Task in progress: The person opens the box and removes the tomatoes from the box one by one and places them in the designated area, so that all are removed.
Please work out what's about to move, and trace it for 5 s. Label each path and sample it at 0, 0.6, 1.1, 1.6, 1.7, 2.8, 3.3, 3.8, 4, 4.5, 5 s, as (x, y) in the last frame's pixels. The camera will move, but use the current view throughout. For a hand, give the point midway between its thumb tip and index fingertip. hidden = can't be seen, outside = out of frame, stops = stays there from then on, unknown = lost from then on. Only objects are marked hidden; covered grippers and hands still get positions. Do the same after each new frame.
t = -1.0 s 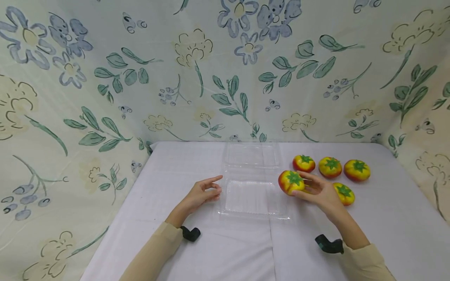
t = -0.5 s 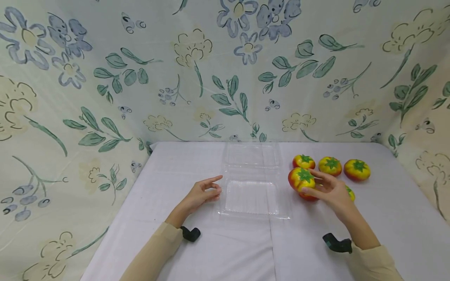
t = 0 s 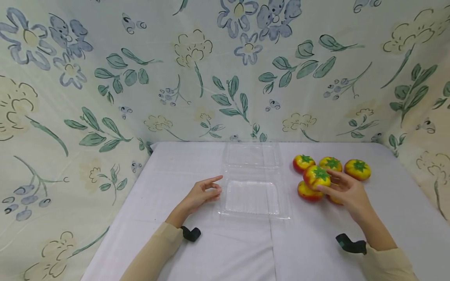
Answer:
yellow-red tomato with green top: (317, 179) (330, 177) (343, 177) (356, 177) (357, 177) (367, 181) (368, 183) (368, 187) (369, 188) (367, 190) (367, 191)
right hand: (328, 178) (341, 177) (354, 176) (368, 177) (369, 177) (379, 180) (380, 182) (380, 185) (380, 186) (378, 188) (376, 190)

